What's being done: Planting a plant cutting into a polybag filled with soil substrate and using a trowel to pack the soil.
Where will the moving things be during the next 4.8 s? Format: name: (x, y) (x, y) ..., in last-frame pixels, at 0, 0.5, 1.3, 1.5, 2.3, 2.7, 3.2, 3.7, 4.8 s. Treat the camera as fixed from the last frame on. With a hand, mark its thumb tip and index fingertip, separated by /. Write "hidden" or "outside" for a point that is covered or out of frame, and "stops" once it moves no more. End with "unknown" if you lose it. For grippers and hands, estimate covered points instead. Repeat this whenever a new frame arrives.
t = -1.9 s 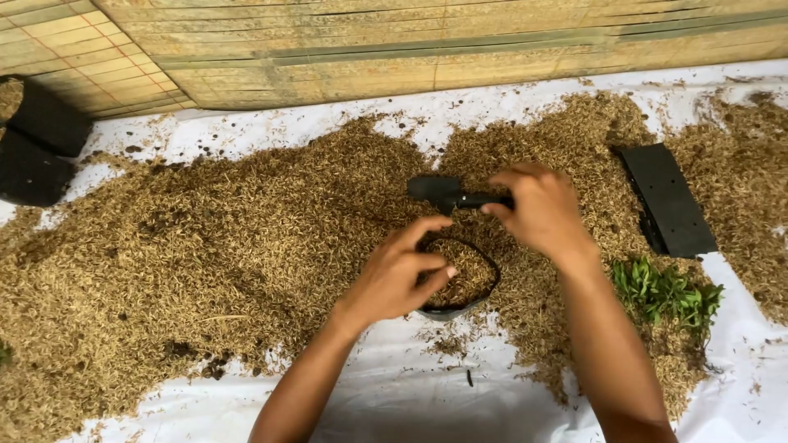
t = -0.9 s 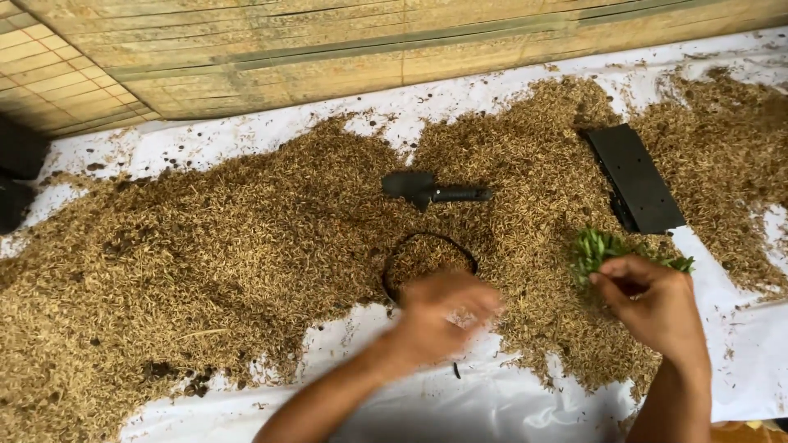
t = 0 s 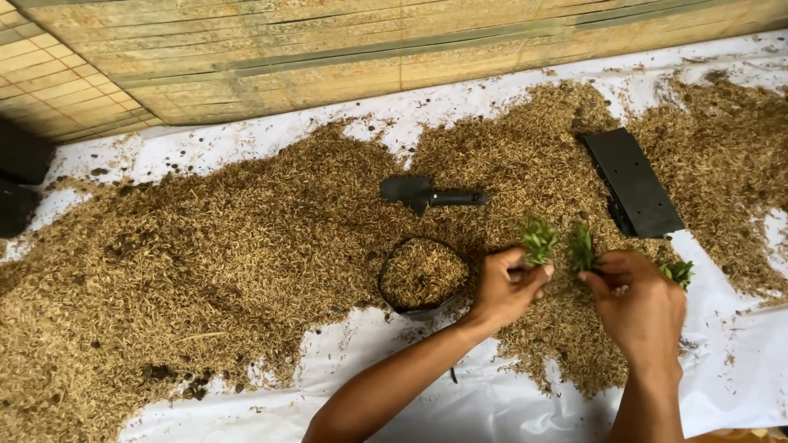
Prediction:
green leafy plant cutting: (537, 244) (537, 248) (516, 252) (519, 252) (479, 235) (415, 227) (377, 212) (420, 205) (419, 215)
small green leafy sprig: (581, 247) (571, 248) (578, 237) (581, 244) (572, 254) (568, 252) (560, 248) stops
left hand: (551, 273)/(551, 264) (548, 274)/(547, 271) (544, 271)/(542, 258) (543, 269)/(541, 265) (515, 251)/(512, 244) (450, 249)/(447, 237) (418, 236)/(405, 215) (420, 231)/(405, 205) (433, 250)/(432, 235)
right hand: (587, 275)/(601, 261) (568, 284)/(569, 270) (567, 284)/(569, 266) (561, 286)/(560, 275) (586, 292)/(576, 271) (478, 271)/(474, 249) (424, 249)/(423, 238) (422, 251)/(421, 241) (424, 261)/(418, 261)

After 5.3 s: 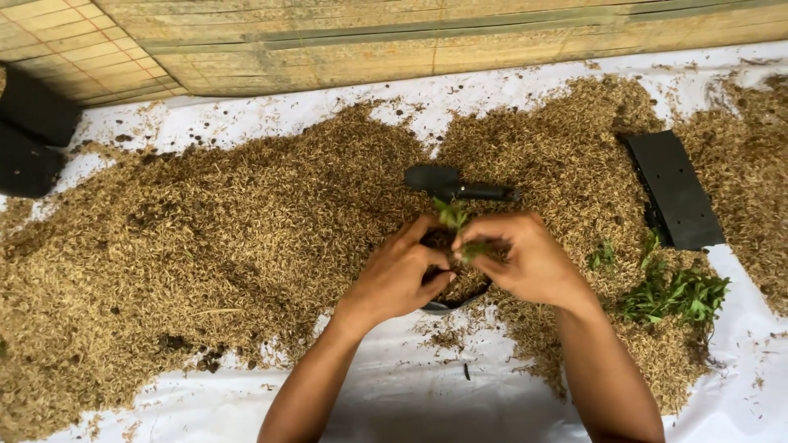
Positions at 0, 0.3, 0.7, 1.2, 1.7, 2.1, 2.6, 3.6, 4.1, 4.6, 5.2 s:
black hand trowel: (458, 187) (458, 187) (458, 187) (458, 187) (459, 187) (494, 172) (553, 252) (538, 266) (489, 286) (542, 264) (519, 238)
green leafy plant cutting: (459, 231) (470, 245) (443, 268) (442, 251) (441, 253) (437, 255) (436, 255) (443, 255) (446, 251) (432, 257) (442, 265)
left hand: (447, 286)/(450, 276) (448, 291)/(440, 281) (448, 294)/(447, 275) (445, 274)/(441, 253) (439, 273)/(442, 261) (437, 272)/(437, 260) (440, 266)/(445, 257) (442, 266)/(432, 272) (445, 263)/(442, 255) (441, 271)/(445, 258) (437, 278)/(436, 263)
right hand: (467, 259)/(453, 256) (465, 264)/(450, 266) (483, 272)/(447, 265) (464, 272)/(452, 267) (490, 209)/(485, 189) (513, 184)/(514, 178) (581, 262)/(597, 240) (579, 252)/(555, 270) (521, 277)/(500, 286) (545, 281)/(558, 264) (535, 251)/(536, 229)

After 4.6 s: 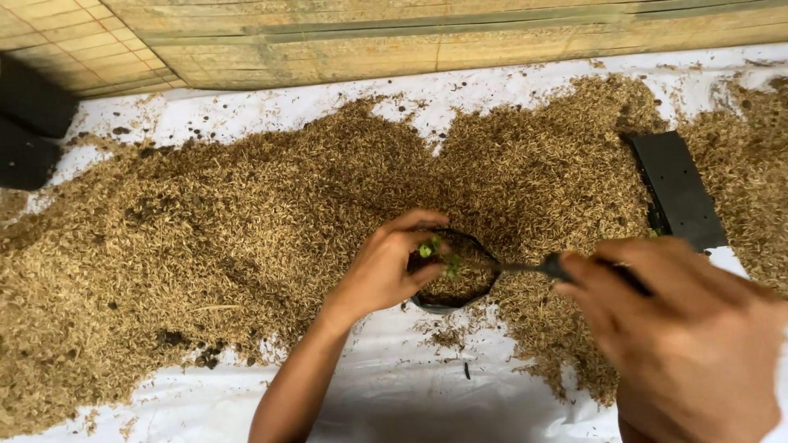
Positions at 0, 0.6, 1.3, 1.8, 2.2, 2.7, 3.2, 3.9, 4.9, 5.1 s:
black hand trowel: (552, 266) (528, 239) (491, 223) (524, 224) (541, 285) (548, 261) (519, 150) (460, 178) (515, 227) (532, 227)
green leafy plant cutting: (437, 256) (447, 265) (453, 279) (445, 271) (444, 252) (437, 256) (445, 268) (442, 266) (444, 275) (444, 277)
left hand: (445, 271)/(450, 258) (442, 278)/(441, 262) (457, 281)/(459, 269) (452, 270)/(449, 278) (439, 263)/(444, 266) (435, 264)/(450, 251) (449, 276)/(454, 265) (447, 273)/(448, 267) (442, 276)/(455, 262) (442, 276)/(455, 263)
right hand: (554, 283)/(567, 266) (543, 252)/(545, 230) (504, 222)/(500, 195) (529, 225)/(548, 194) (546, 320)/(548, 283) (556, 287)/(572, 249) (532, 143)/(545, 133) (486, 186)/(483, 179) (552, 229)/(532, 207) (568, 222)/(557, 213)

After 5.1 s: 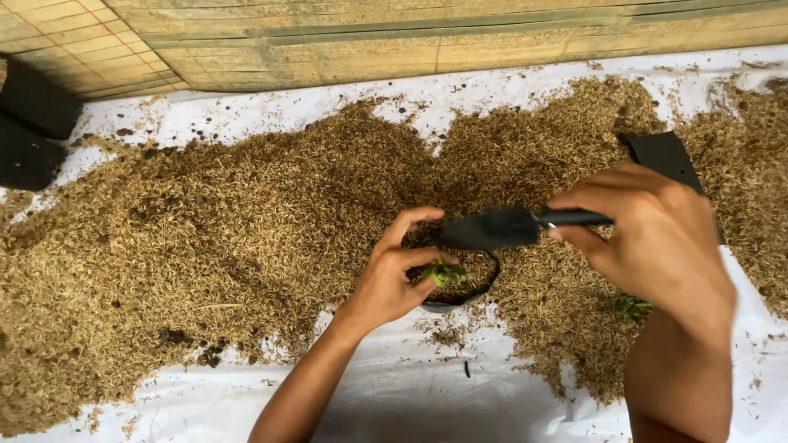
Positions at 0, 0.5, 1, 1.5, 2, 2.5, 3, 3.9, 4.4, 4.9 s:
black hand trowel: (529, 223) (534, 247) (558, 236) (507, 215) (474, 234) (446, 247) (459, 239) (442, 246) (446, 253) (471, 247)
green leafy plant cutting: (443, 272) (439, 254) (436, 256) (452, 274) stops
left hand: (442, 273)/(454, 260) (443, 260)/(445, 259) (442, 274)/(444, 255) (404, 243)/(406, 237) (376, 246)/(439, 222) (385, 238)/(448, 229) (387, 241)/(452, 227) (385, 230)/(452, 240) (406, 209)/(458, 249) (418, 206)/(478, 235)
right hand: (565, 218)/(554, 209) (551, 273)/(557, 239) (576, 261)/(601, 223) (526, 224)/(531, 197) (483, 245)/(479, 229) (453, 246)/(449, 246) (478, 249)/(475, 232) (470, 239)/(446, 244) (475, 249)/(450, 255) (498, 241)/(479, 240)

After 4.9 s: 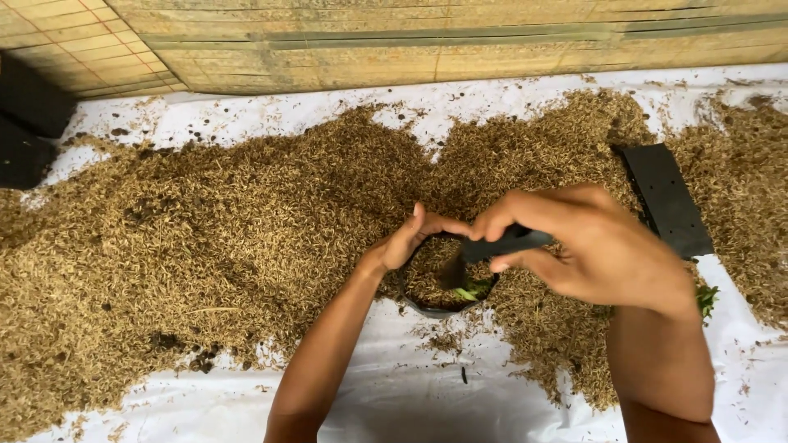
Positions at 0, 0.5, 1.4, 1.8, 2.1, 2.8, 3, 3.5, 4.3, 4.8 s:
black hand trowel: (478, 250) (476, 241) (523, 244) (521, 249) (507, 248) (509, 275) (491, 281) (540, 233) (507, 238) (507, 278)
green leafy plant cutting: (469, 290) (469, 290) (459, 286) (448, 271) (450, 266) (443, 255) (444, 259) (444, 266) (446, 276) (439, 271)
left hand: (421, 210)/(479, 240) (394, 243)/(473, 231) (469, 286)/(473, 271) (441, 278)/(451, 264) (427, 268)/(448, 264) (438, 262)/(458, 240) (436, 263)/(446, 258) (429, 265)/(447, 268) (423, 264)/(452, 266) (414, 262)/(447, 264)
right hand: (504, 244)/(486, 242) (481, 260)/(477, 238) (531, 243)/(564, 220) (525, 247)/(555, 224) (507, 243)/(530, 228) (528, 313)/(531, 288) (504, 309)/(499, 299) (550, 248)/(573, 215) (517, 251)/(531, 219) (518, 330)/(533, 298)

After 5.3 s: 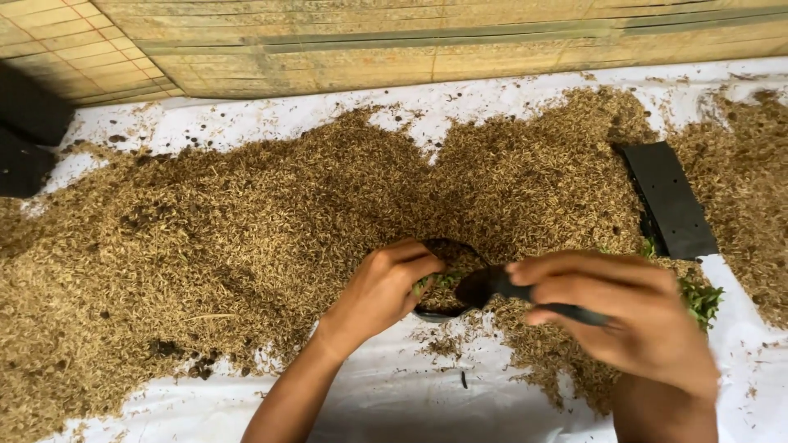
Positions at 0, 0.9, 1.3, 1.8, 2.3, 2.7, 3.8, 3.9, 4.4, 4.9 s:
black hand trowel: (507, 283) (524, 265) (511, 276) (482, 267) (489, 159) (454, 177) (534, 224) (526, 230) (519, 239) (487, 238)
left hand: (404, 271)/(444, 273) (415, 273)/(440, 277) (415, 276)/(445, 276) (436, 280)/(449, 271) (407, 332)/(411, 228) (423, 323)/(418, 239) (441, 271)/(436, 274) (437, 276)/(435, 275) (440, 278)/(435, 277) (384, 280)/(419, 227)
right hand: (526, 334)/(526, 303) (530, 268)/(556, 253) (513, 272)/(540, 255) (489, 267)/(512, 258) (506, 170)/(512, 150) (475, 177)/(463, 170) (571, 228)/(551, 211) (562, 233)/(545, 219) (548, 234)/(544, 230) (505, 254)/(498, 217)

